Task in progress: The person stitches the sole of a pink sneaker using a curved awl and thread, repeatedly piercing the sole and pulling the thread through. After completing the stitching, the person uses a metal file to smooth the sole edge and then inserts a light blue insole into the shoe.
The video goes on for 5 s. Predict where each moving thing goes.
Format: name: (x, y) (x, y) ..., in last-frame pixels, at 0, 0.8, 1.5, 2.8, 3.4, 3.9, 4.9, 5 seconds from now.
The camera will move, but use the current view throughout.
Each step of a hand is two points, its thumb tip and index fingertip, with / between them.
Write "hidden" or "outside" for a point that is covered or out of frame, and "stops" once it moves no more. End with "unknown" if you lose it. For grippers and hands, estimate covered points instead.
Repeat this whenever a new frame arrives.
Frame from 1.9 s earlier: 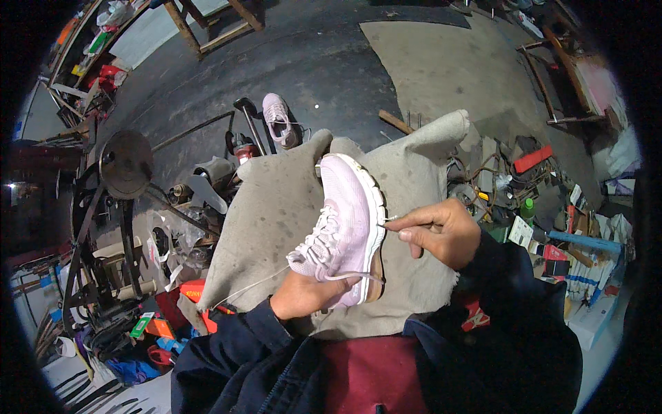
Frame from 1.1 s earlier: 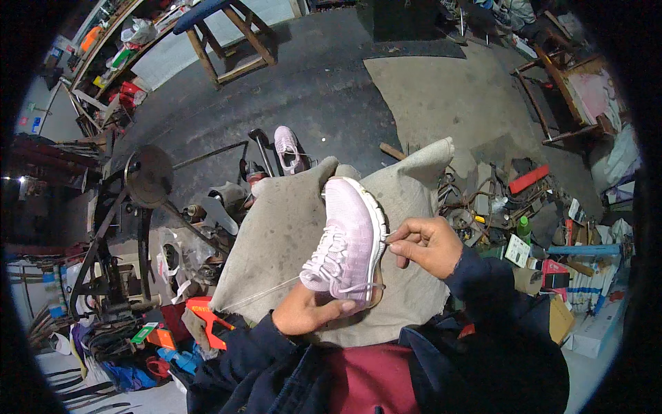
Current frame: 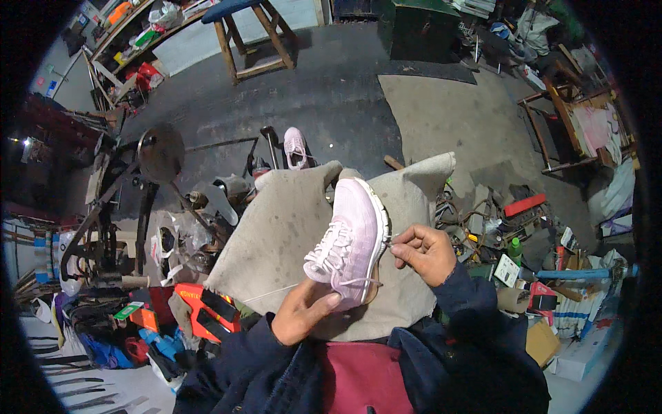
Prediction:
pink sneaker: (352, 243) (344, 241) (335, 236) (342, 236) (341, 237) (354, 238) (348, 244) (347, 243)
stitching awl: (398, 241) (404, 234) (394, 231) (394, 222) (396, 226) (403, 250) (390, 235) (385, 234)
white stitching thread: (271, 293) (271, 293) (271, 293) hidden (253, 271) (292, 250) (383, 199) (382, 194)
left hand: (336, 296)/(341, 270) (374, 269)/(368, 229) (352, 254)/(357, 235) (329, 267)/(337, 252) (208, 281)/(210, 284) (312, 258)/(333, 236) (355, 197)/(350, 206) (356, 194)/(349, 205)
right hand: (393, 249)/(395, 247) (400, 239)/(406, 242) (373, 244)/(396, 229) (366, 246)/(393, 229) (377, 244)/(395, 230) (397, 263)/(391, 249) (390, 243)/(386, 235) (386, 240)/(383, 231)

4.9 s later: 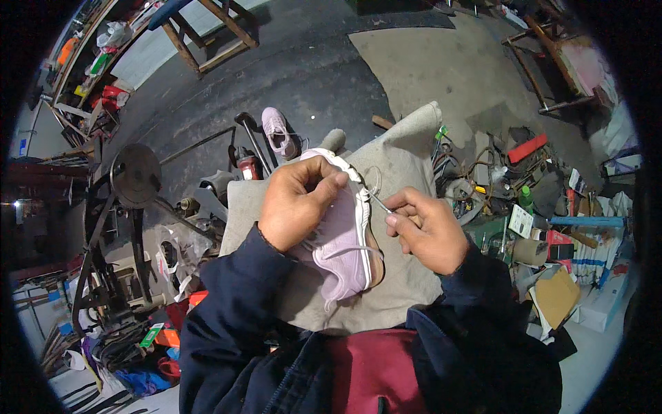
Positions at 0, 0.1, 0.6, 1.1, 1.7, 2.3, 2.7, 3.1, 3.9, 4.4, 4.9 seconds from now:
stitching awl: (389, 210) (384, 211) (401, 209) (386, 190) (404, 212) (382, 192) (391, 189) (380, 192) (383, 196) (378, 197) (376, 200)
white stitching thread: (372, 176) (371, 169) (363, 176) (356, 182) (366, 196) (356, 188) (349, 168) (348, 166) (302, 284) (262, 288) (302, 315)
left hand: (342, 177)/(338, 188) (342, 173)/(337, 186) (337, 168)/(333, 180) (330, 171)/(328, 179) (325, 173)/(322, 180) (344, 200)/(345, 199) (333, 155)/(329, 154) (331, 150)/(329, 149) (305, 293)/(297, 274) (226, 322)/(226, 323) (220, 339)/(236, 338)
right hand: (391, 220)/(386, 211) (386, 218)/(382, 208) (380, 210)/(377, 200) (376, 198)/(378, 188) (385, 209)/(383, 196) (372, 195)/(368, 184) (374, 194)/(371, 180) (370, 196)/(370, 188) (372, 208)/(380, 200) stops

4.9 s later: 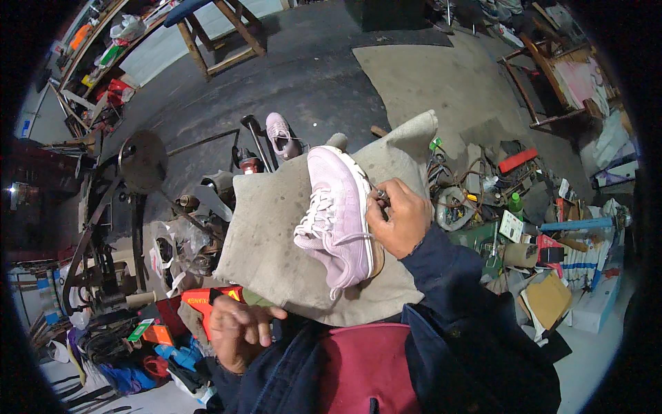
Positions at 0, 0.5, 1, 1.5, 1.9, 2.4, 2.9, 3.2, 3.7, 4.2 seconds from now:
stitching awl: (378, 193) (374, 192) (375, 194) (375, 191) (386, 191) (395, 196) (383, 197) (384, 195) (379, 198) (377, 195)
white stitching thread: (310, 290) (324, 300) (324, 303) (313, 292) (286, 273) (303, 269) (320, 267) (309, 264) (265, 278) (267, 279)
left hand: (223, 317)/(239, 317) (268, 331)/(280, 338) (272, 327)/(285, 335) (244, 326)/(258, 330) (202, 294)/(193, 283) (303, 288)/(291, 268) (270, 288)/(285, 296) (279, 277)/(292, 287) (296, 284)/(305, 296) (295, 285)/(303, 297)

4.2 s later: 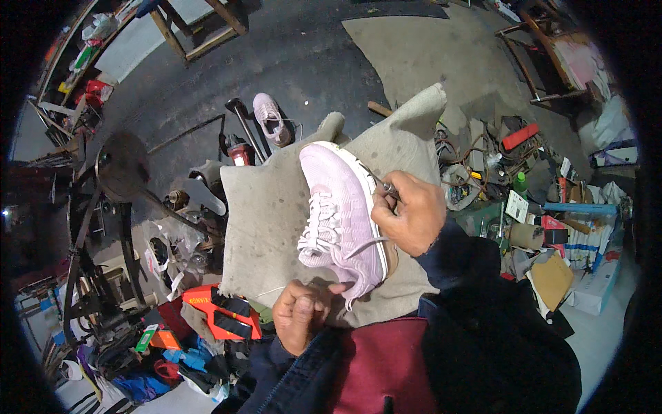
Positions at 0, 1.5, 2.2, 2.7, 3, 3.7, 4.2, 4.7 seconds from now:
pink sneaker: (342, 217) (346, 239) (342, 243) (354, 242) stops
stitching awl: (386, 186) (468, 251) (462, 237) hidden hidden hidden hidden hidden
left hand: (302, 297)/(311, 307) (351, 193)/(364, 161) (356, 202)/(347, 156) (372, 246)/(353, 195) (373, 245)/(348, 184) (368, 241)/(344, 173) (368, 237)/(348, 172) (375, 237)/(360, 175)
right hand: (382, 200)/(387, 192) (464, 258)/(468, 252) (462, 243)/(469, 235) (465, 237)/(471, 236) (466, 239)/(473, 234) (454, 244)/(465, 238) (452, 255)/(467, 237) (467, 242)/(473, 231)

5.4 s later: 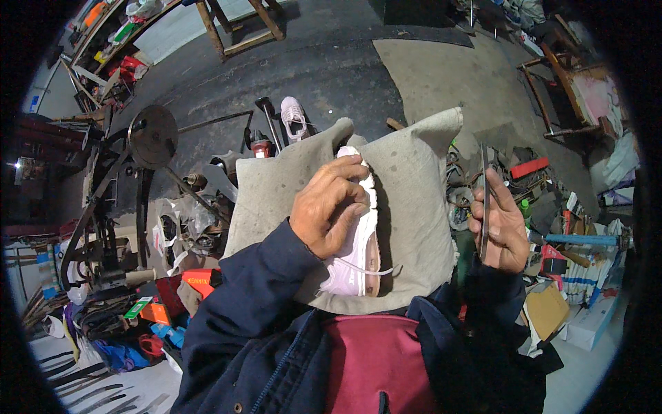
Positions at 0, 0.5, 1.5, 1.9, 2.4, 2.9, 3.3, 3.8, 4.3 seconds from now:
flat metal file blade: (484, 202) (471, 212) (423, 218) (415, 206) (411, 206) (426, 207) (442, 213) (434, 210) (434, 213)
left hand: (357, 205)/(360, 200) (367, 220)/(372, 195) (371, 220)/(366, 171) (362, 229)/(361, 201) (358, 230)/(368, 214) (351, 219)/(359, 208) (352, 217)/(355, 209) stops
right hand: (498, 234)/(486, 170) (476, 236)/(467, 179) (418, 207)/(397, 196) (403, 206)/(388, 184) (408, 199)/(385, 187) (430, 193)/(411, 198) (413, 214)/(423, 197) (397, 209)/(409, 195) (395, 210)/(407, 197)

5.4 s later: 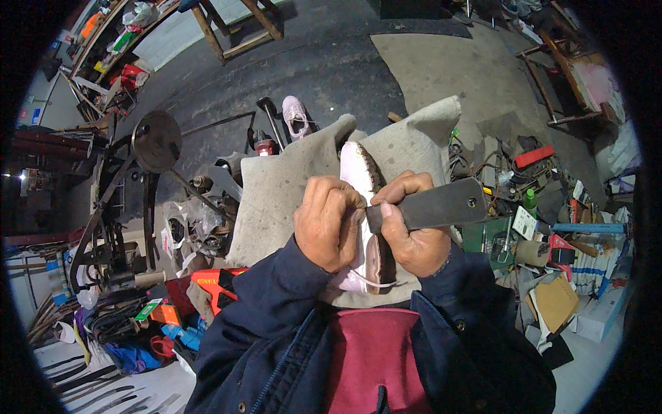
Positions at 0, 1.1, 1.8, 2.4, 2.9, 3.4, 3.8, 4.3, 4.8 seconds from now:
pink sneaker: (366, 220) (360, 218) (360, 218) (372, 221) (333, 178) (330, 182) (303, 196) (313, 191) (316, 195)
white stitching thread: hidden hidden (286, 254) hidden hidden (332, 217) (329, 204) (366, 225) (362, 219)
flat metal file blade: (427, 207) (443, 192) (448, 196) (450, 205) (380, 157) (388, 138) (449, 153) (432, 201) (398, 187)
left hand: (356, 210)/(354, 201) (334, 198)/(335, 196) (231, 174)/(226, 145) (321, 249)/(328, 222) (336, 178)/(330, 161) (340, 243)/(339, 236) (302, 215)/(329, 226) (360, 242)/(369, 233) (358, 235)/(365, 228)
right hand: (383, 208)/(385, 197) (434, 180)/(425, 177) (436, 189)/(427, 184) (432, 201)/(419, 198) (365, 192)/(372, 160) (373, 160)/(380, 149) (458, 123)/(425, 134) (450, 208)/(429, 193) (383, 185)/(373, 168)

